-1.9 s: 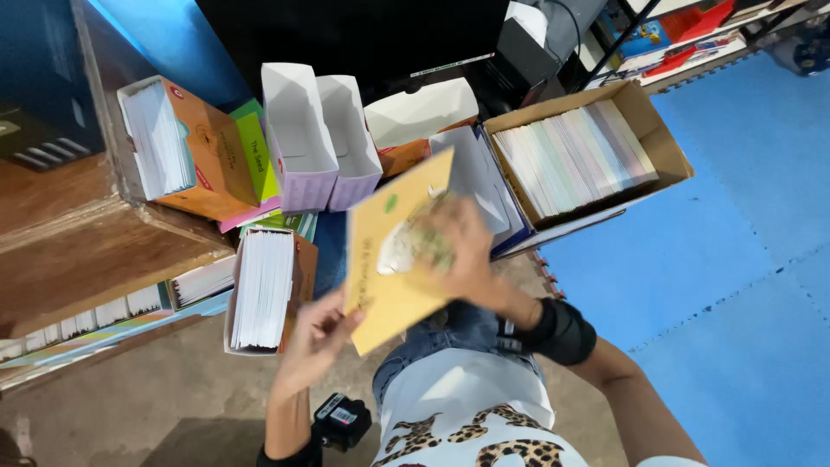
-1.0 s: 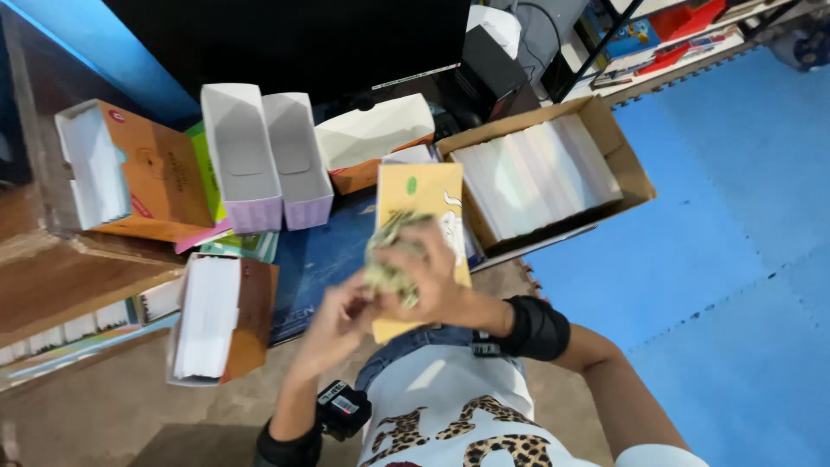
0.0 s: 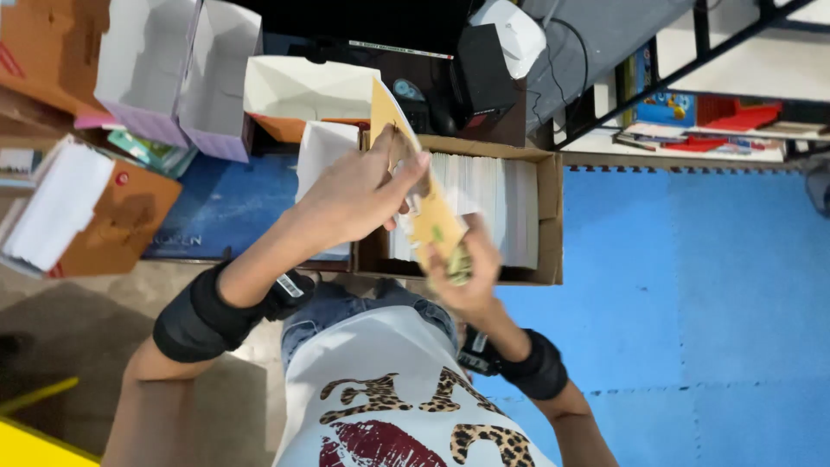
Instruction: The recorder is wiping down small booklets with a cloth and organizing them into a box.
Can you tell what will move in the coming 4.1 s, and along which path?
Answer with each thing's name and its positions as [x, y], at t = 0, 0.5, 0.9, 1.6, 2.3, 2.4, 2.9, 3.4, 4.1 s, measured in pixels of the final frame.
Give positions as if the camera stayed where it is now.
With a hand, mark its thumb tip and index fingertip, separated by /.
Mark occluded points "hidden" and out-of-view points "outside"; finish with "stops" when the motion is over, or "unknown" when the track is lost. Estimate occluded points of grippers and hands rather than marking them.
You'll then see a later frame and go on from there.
green cloth: [458, 265] [395, 256] [401, 265] [408, 269] [391, 256] [369, 259] [367, 249] [395, 230] [486, 111]
yellow booklet: [418, 179] [377, 188] [380, 198] hidden hidden hidden hidden hidden hidden
purple booklet box: [326, 162] [326, 162] [326, 162] [326, 162] [326, 162] [326, 162] [317, 180] [395, 101] [501, 110]
left hand: [421, 157]/[394, 144] [382, 193]/[363, 164] [375, 218]/[371, 208] [389, 237]/[380, 220] [357, 216]/[368, 187] [315, 211]/[333, 181] [170, 185]/[184, 162] [163, 176]/[172, 151] [172, 173]/[179, 137]
right hand: [436, 248]/[456, 244] [372, 263]/[383, 226] [385, 273]/[390, 241] [392, 274]/[399, 248] [384, 264]/[386, 239] [358, 268]/[361, 242] [322, 262]/[316, 236] [397, 187]/[425, 189] [438, 91]/[450, 95]

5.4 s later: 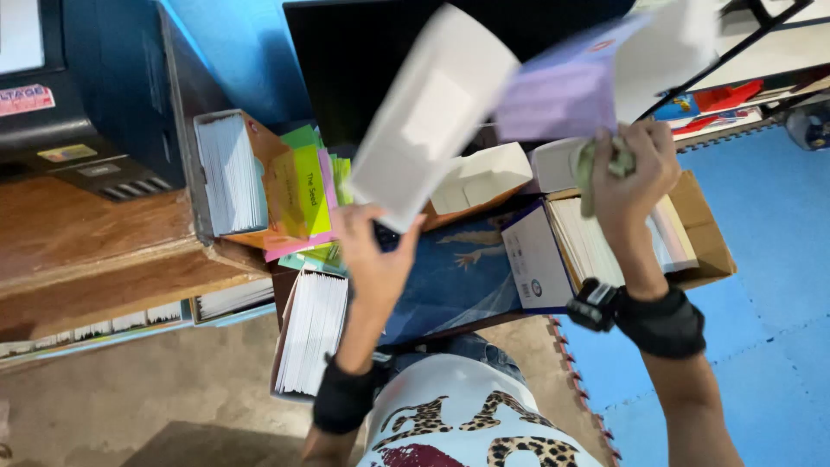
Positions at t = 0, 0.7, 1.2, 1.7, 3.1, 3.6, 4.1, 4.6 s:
green cloth: [602, 166] [590, 119] [594, 133] [620, 187] [490, 311] [445, 311] [469, 288] [606, 159]
purple booklet box: [431, 119] [509, 123] [496, 153] [498, 155] [425, 177] stops
purple booklet box: [599, 75] [624, 68] [572, 82] [501, 120] stops
orange booklet box: [477, 182] [477, 182] [477, 182] [477, 182] [477, 182] [457, 264] [452, 254] [579, 112]
orange booklet box: [311, 333] [311, 333] [311, 333] [311, 333] [313, 320] [313, 326] [314, 305] [318, 319]
stack of booklets: [311, 332] [311, 332] [311, 332] [311, 332] [313, 321] [310, 328] [314, 303] [318, 312]
left hand: [418, 220]/[381, 212] [481, 184]/[462, 135] [464, 218]/[451, 160] [475, 212]/[461, 166] [326, 292]/[296, 254] [300, 338]/[269, 303] [334, 338]/[290, 298] [343, 331]/[287, 288]
right hand: [604, 137]/[616, 139] [583, 106]/[600, 82] [585, 113]/[623, 73] [607, 165]/[640, 125] [466, 308]/[493, 264] [426, 306]/[461, 259] [458, 299]/[452, 276] [590, 175]/[583, 157]

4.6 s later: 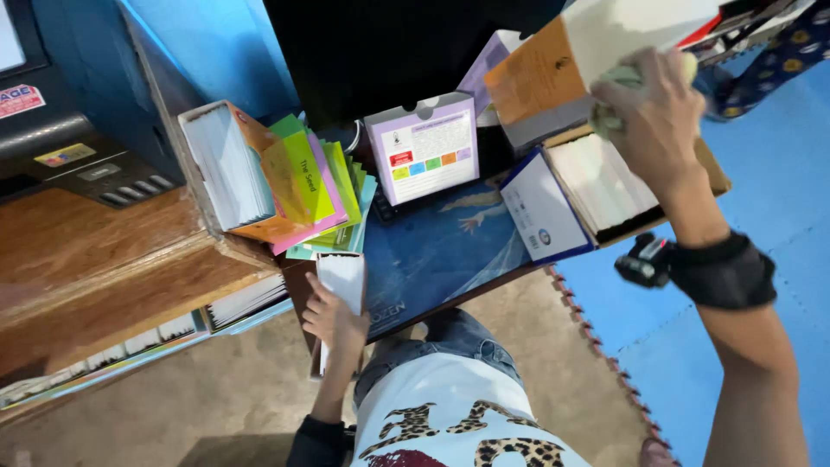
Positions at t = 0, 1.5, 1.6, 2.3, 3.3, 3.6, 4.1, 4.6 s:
green cloth: [622, 97] [621, 73] [633, 80] [585, 151] [515, 275] [488, 262] [476, 272] [470, 283]
orange booklet box: [590, 54] [601, 42] [621, 45] [660, 87] stops
orange booklet box: [338, 305] [430, 262] [430, 262] [432, 266] [420, 264] [422, 274] [415, 278] [409, 282]
stack of booklets: [340, 296] [432, 261] [432, 262] [435, 266] [425, 263] [427, 263] [421, 276] [412, 282]
left hand: [365, 314]/[305, 276] [449, 299]/[431, 238] [452, 300]/[427, 245] [443, 296]/[428, 244] [420, 292]/[410, 259] [421, 295]/[409, 261] [412, 305]/[405, 271] [414, 308]/[407, 270]
right hand: [607, 116]/[599, 99] [557, 93]/[552, 44] [570, 91]/[569, 32] [578, 172]/[584, 112] [499, 292]/[492, 238] [476, 283]/[471, 229] [466, 285]/[459, 248] [459, 295]/[448, 226]

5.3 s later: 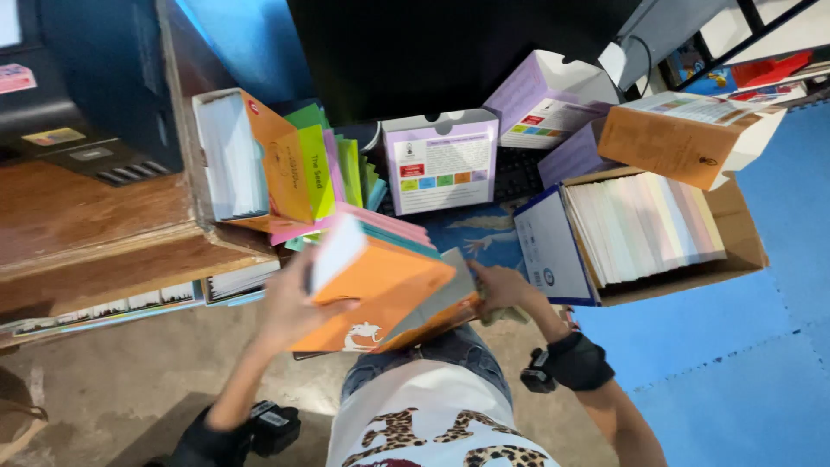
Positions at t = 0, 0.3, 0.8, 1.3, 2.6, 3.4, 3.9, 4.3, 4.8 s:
green cloth: [503, 311] [542, 298] [550, 174] [524, 138] [448, 248] [409, 340] [566, 339] [633, 353] [487, 389]
orange booklet box: [438, 301] [471, 228] [487, 93] [456, 84] [433, 122] stops
stack of booklets: [370, 283] [276, 313] [387, 305] [403, 301] [371, 289] stops
orange Help the Cat booklet: [376, 296] [278, 322] [388, 312] [402, 306] [405, 289] [413, 306] [544, 333] [520, 356] [460, 284]
left hand: [358, 305]/[327, 249] [259, 328]/[234, 278] [386, 310]/[379, 267] [400, 301]/[400, 264] [379, 270]/[387, 247] [367, 317]/[391, 284] [520, 371]/[548, 331] [453, 350]/[452, 318] [422, 370]/[418, 322]
right hand: [481, 318]/[466, 260] [509, 283]/[512, 251] [525, 159]/[533, 123] [499, 129]/[508, 91] [445, 243]/[465, 223] [388, 380]/[393, 361] [537, 345]/[564, 300] [602, 352]/[620, 314] [482, 434]/[475, 424]

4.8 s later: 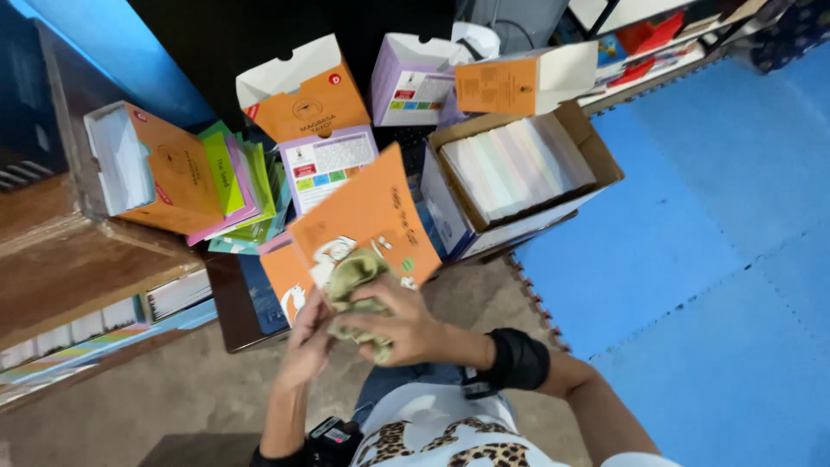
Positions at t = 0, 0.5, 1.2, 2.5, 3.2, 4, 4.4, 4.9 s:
green cloth: [358, 292] [374, 278] [552, 141] [490, 198] [501, 188] [497, 190] [504, 185] [515, 168]
orange Help the Cat booklet: [366, 233] [391, 230] [501, 197] [442, 201] [434, 208] [445, 194] [446, 197] hidden
left hand: [339, 318]/[333, 277] [359, 321]/[361, 281] [425, 248]/[478, 230] [464, 220]/[432, 196] [452, 220]/[418, 199] [459, 237]/[439, 194] [456, 225]/[442, 197] [373, 218]/[349, 199]
right hand: [364, 337]/[344, 321] [364, 310]/[358, 290] [543, 157]/[519, 131] [487, 217]/[479, 184] [505, 203]/[494, 176] [501, 205]/[491, 176] [504, 200]/[497, 170] [513, 181]/[524, 146]

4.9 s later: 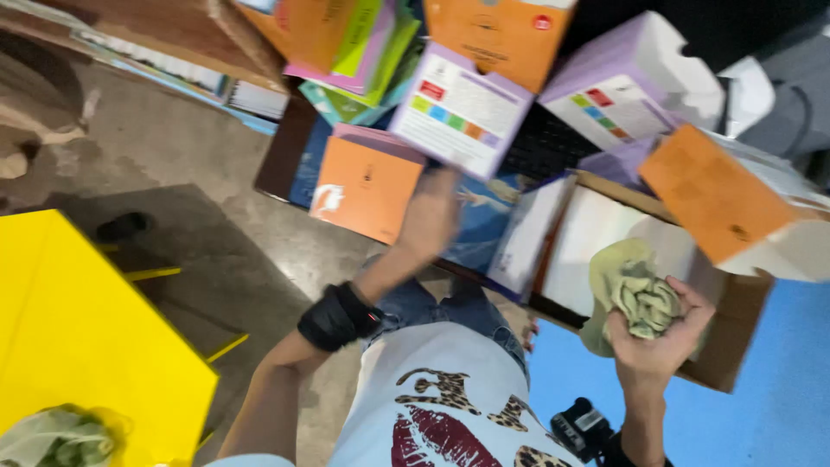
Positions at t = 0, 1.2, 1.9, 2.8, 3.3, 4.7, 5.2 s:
green cloth: [635, 298] [326, 215] [420, 213] [337, 246] [443, 283] [557, 293] [654, 298]
orange Help the Cat booklet: [364, 189] [382, 190] [355, 211] [359, 188] [407, 210] [505, 286] [565, 247]
left hand: [459, 200]/[454, 166] [324, 230]/[312, 150] [297, 222]/[323, 174] [309, 206]/[328, 148] [320, 208]/[346, 162] [434, 296]/[479, 266] [508, 287]/[543, 233]
right hand: [619, 308]/[671, 288] [316, 239]/[310, 200] [407, 220]/[419, 189] [312, 269]/[335, 232] [417, 258]/[449, 239] [533, 281]/[562, 280] [633, 298]/[661, 281]

